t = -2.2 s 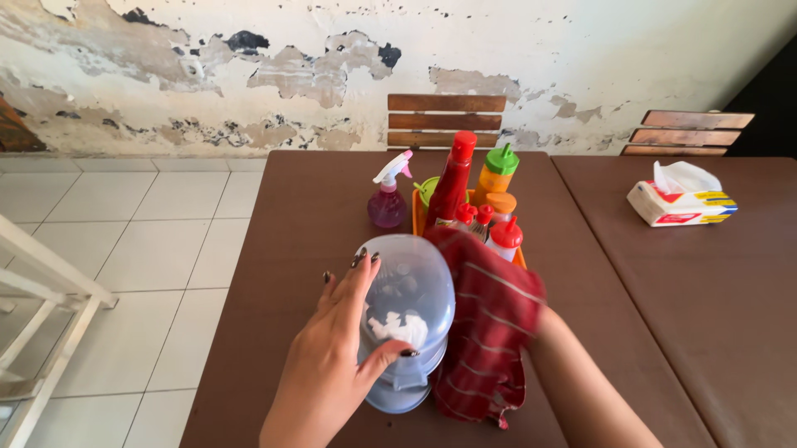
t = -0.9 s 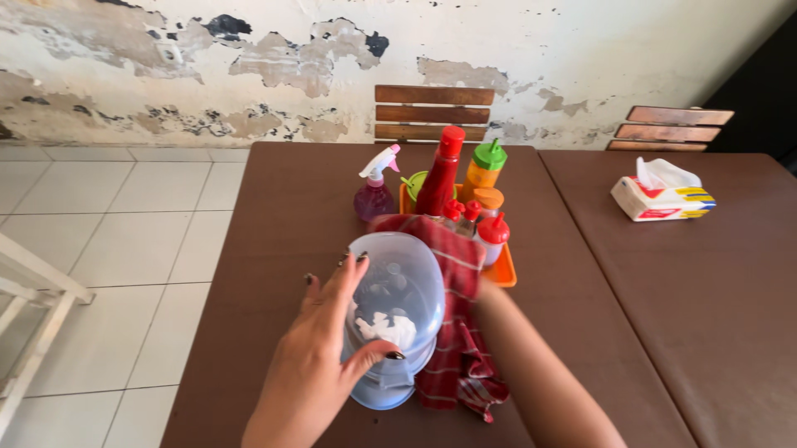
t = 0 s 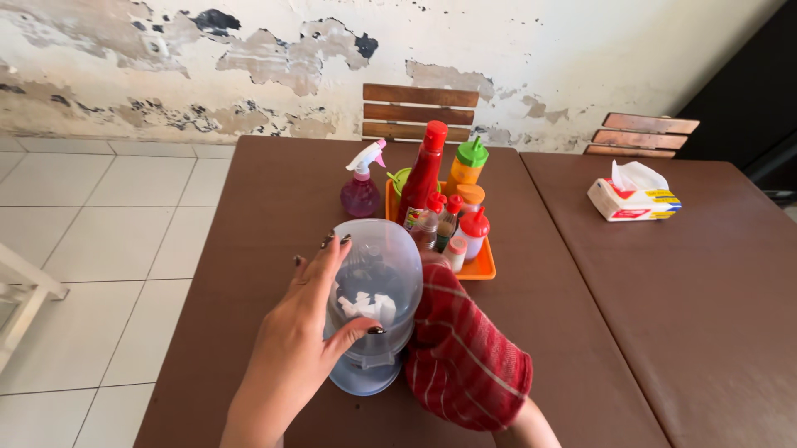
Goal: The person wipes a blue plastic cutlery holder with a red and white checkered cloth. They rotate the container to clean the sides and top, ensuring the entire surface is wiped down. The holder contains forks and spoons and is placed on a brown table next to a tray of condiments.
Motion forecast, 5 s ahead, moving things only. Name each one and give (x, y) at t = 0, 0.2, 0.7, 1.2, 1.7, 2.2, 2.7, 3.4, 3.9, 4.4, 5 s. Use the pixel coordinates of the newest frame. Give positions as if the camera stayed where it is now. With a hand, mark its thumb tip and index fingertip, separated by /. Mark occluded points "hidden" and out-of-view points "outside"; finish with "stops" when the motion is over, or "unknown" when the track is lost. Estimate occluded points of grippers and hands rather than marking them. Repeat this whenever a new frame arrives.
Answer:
blue plastic cutlery holder with clear lid: (372, 302) (372, 307) (361, 308) (368, 295) (373, 285) (377, 291) (383, 285) (389, 273) (394, 269) (386, 276) (375, 297)
red and white checkered cloth: (463, 355) (447, 327) (415, 329) (418, 365) (425, 344) (417, 358) (481, 336) (437, 321) (426, 307) (456, 329) (434, 309)
left hand: (377, 319)/(329, 236) (376, 322)/(331, 238) (374, 324)/(329, 239) (376, 316)/(332, 235) (352, 293)/(342, 237) (369, 308)/(350, 244) (376, 304)/(347, 230) (376, 319)/(340, 233) (383, 316)/(345, 229) (382, 316)/(346, 230) (375, 315)/(326, 230)
right hand: (459, 261)/(407, 275) (431, 277)/(409, 262) (375, 283)/(374, 239) (390, 356)/(417, 296) (398, 348)/(409, 301) (406, 350)/(410, 303) (425, 329)/(438, 292) (408, 303)/(406, 276) (398, 273)/(392, 261) (416, 340)/(406, 288) (390, 250)/(374, 227)

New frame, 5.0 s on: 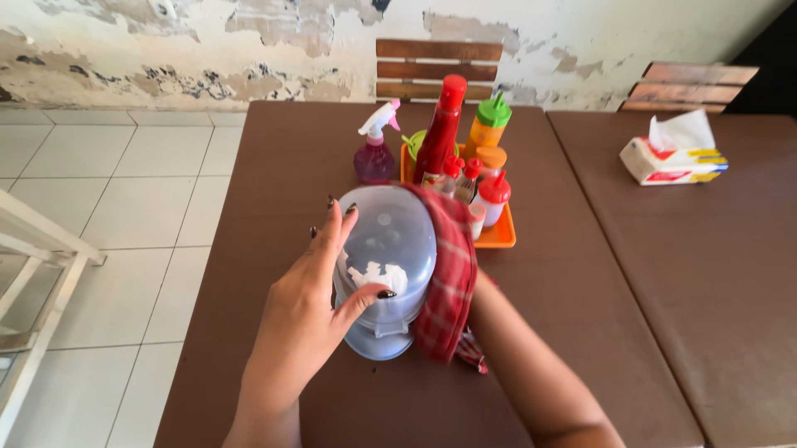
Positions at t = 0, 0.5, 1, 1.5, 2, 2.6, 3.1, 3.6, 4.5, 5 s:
blue plastic cutlery holder with clear lid: (384, 266) (366, 278) (362, 279) (370, 272) (372, 263) (373, 271) (376, 274) (376, 272) (383, 252) (388, 252)
red and white checkered cloth: (450, 276) (441, 269) (414, 245) (448, 293) (457, 310) (448, 335) (438, 353) (448, 336) (442, 314) (442, 312)
left hand: (385, 284)/(330, 199) (384, 293)/(325, 202) (390, 298)/(333, 202) (388, 297)/(332, 204) (389, 296)/(342, 207) (389, 299)/(331, 210) (391, 302)/(336, 208) (391, 302)/(337, 210) (393, 289)/(341, 191) (396, 285)/(333, 186)
right hand: (403, 217)/(387, 193) (412, 270)/(398, 222) (412, 211)/(395, 176) (390, 184)/(370, 185) (470, 234)/(441, 235) (437, 230)/(418, 226) (414, 210)/(395, 211) (467, 274)/(452, 256) (459, 295)/(450, 286) (443, 277)/(436, 262)

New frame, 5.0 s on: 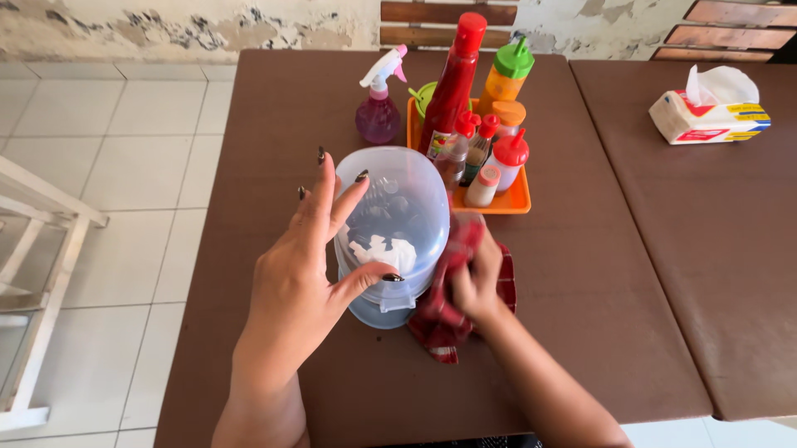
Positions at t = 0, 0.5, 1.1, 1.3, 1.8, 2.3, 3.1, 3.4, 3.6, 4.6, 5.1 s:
blue plastic cutlery holder with clear lid: (390, 233) (394, 222) (392, 230) (390, 246) (363, 253) (379, 255) (375, 247) (390, 250) (398, 248) (401, 242) (389, 241)
red and white checkered cloth: (451, 292) (461, 280) (455, 291) (452, 318) (427, 263) (451, 282) (453, 275) (442, 297) (450, 296) (471, 282) (460, 294)
left hand: (399, 268)/(324, 157) (396, 270)/(330, 163) (396, 278)/(329, 165) (396, 283)/(329, 175) (377, 282)/(319, 185) (384, 282)/(322, 185) (381, 280)/(323, 181) (386, 268)/(332, 170) (390, 268)/(341, 168) (381, 256)/(334, 159) (375, 261)/(336, 170)
right hand: (452, 256)/(445, 240) (379, 349)/(383, 320) (433, 178)/(411, 175) (424, 170)/(399, 174) (410, 275)/(407, 219) (397, 155)/(375, 152) (396, 163)/(378, 147) (412, 173)/(390, 167) (433, 195)/(424, 186) (389, 291)/(436, 233) (390, 289)/(431, 219)

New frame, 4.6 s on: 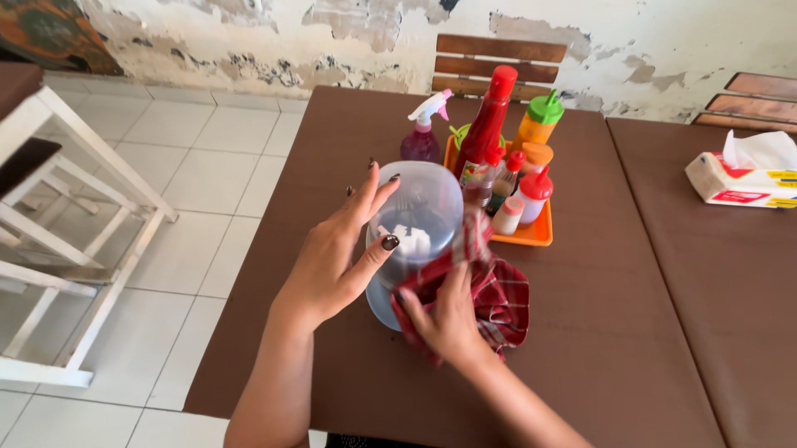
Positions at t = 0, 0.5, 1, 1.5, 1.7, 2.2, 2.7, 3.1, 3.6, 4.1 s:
blue plastic cutlery holder with clear lid: (413, 236) (404, 235) (410, 253) (396, 250) (378, 247) (385, 228) (376, 242) (376, 241) (360, 246) (351, 239)
red and white checkered cloth: (479, 292) (468, 301) (470, 303) (455, 306) (474, 294) (463, 293) (461, 294) (469, 292) (437, 285) (414, 267)
left hand: (395, 244)/(367, 163) (389, 246)/(368, 172) (393, 298)/(337, 222) (439, 342)/(384, 303) (383, 315)/(345, 282) (320, 229)/(307, 178) (348, 192)/(333, 165) (328, 199)/(327, 174) (303, 200)/(321, 171) (296, 203)/(306, 177)
right hand: (404, 292)/(452, 244) (405, 290)/(448, 230) (452, 243)/(441, 228) (431, 209)/(412, 217) (440, 246)/(420, 249) (376, 327)/(362, 293) (417, 302)/(410, 284) (480, 240)/(472, 235) (429, 256)/(411, 230) (422, 183)/(404, 169)

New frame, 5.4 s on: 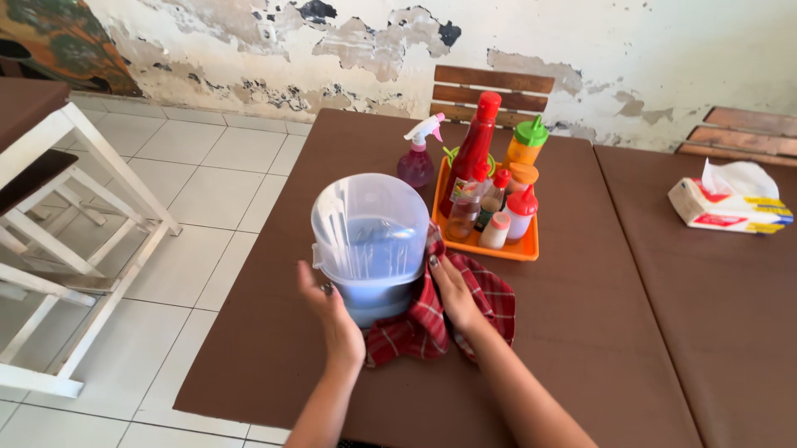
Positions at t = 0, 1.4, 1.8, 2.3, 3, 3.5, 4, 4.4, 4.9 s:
blue plastic cutlery holder with clear lid: (370, 246) (377, 234) (383, 232) (383, 225) (369, 214) (374, 216) (371, 214) stops
red and white checkered cloth: (442, 309) (428, 309) (416, 301) (416, 292) (420, 248) (426, 291) (441, 288) (450, 287) (450, 288)
left hand: (331, 284)/(298, 257) (319, 224)/(342, 210) (323, 225)/(346, 210) (325, 219)/(347, 205) (386, 266)/(307, 208) (395, 265)/(321, 204) stops
right hand: (434, 261)/(424, 245) (455, 273)/(444, 266) (394, 276)/(430, 234) (383, 274)/(417, 226) (422, 119)/(384, 135) (391, 137)/(349, 160) (443, 264)/(430, 241) (451, 295)/(436, 271) (434, 281)/(417, 262)

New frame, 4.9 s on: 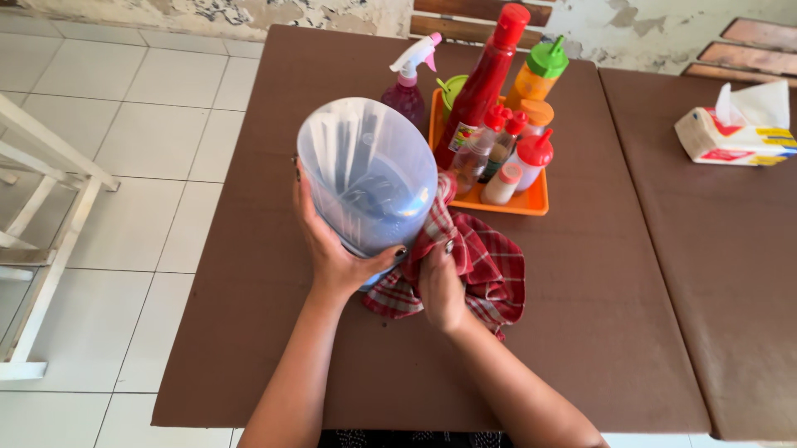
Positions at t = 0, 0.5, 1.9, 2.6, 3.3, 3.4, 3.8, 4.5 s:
blue plastic cutlery holder with clear lid: (367, 184) (370, 181) (358, 198) (347, 212) (351, 204) (354, 204) (367, 203) (374, 207)
red and white checkered cloth: (461, 261) (461, 267) (471, 248) (474, 259) (486, 249) (486, 253) (487, 267) (502, 271)
left hand: (402, 249)/(297, 178) (402, 240)/(306, 181) (395, 263)/(335, 213) (357, 279)/(354, 246) (372, 273)/(364, 247) (376, 275)/(364, 244) (380, 278)/(367, 242) (384, 280)/(374, 242)
right hand: (443, 255)/(419, 232) (432, 271)/(428, 232) (414, 251)/(411, 225) (403, 314)/(415, 290) (407, 285)/(407, 225) (403, 286)/(405, 221) (490, 300)/(470, 258) (466, 263)/(428, 228)

